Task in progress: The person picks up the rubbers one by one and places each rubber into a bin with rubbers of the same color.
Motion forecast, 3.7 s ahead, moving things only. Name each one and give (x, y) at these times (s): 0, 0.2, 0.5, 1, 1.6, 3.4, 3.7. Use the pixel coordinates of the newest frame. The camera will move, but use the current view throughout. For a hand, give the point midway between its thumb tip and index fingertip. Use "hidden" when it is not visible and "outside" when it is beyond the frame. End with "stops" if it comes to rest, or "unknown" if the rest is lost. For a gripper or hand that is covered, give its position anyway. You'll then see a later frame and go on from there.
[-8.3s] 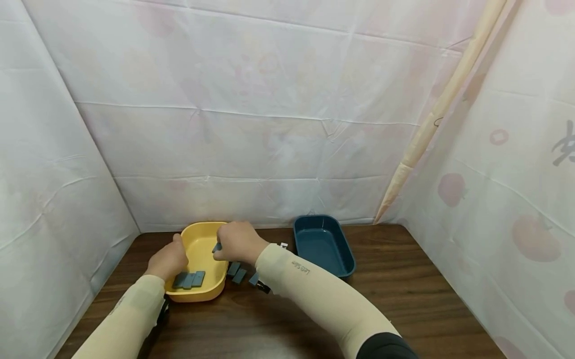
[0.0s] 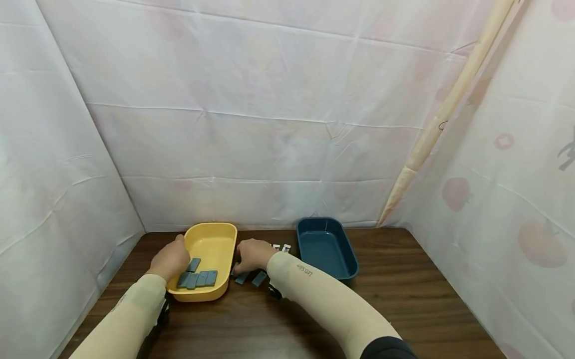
gray rubber: (236, 266) (236, 267) (236, 266) (236, 266) (228, 242) (196, 266) (198, 265)
right hand: (235, 271) (235, 273) (234, 274) (237, 271) (228, 247) (200, 272) unknown

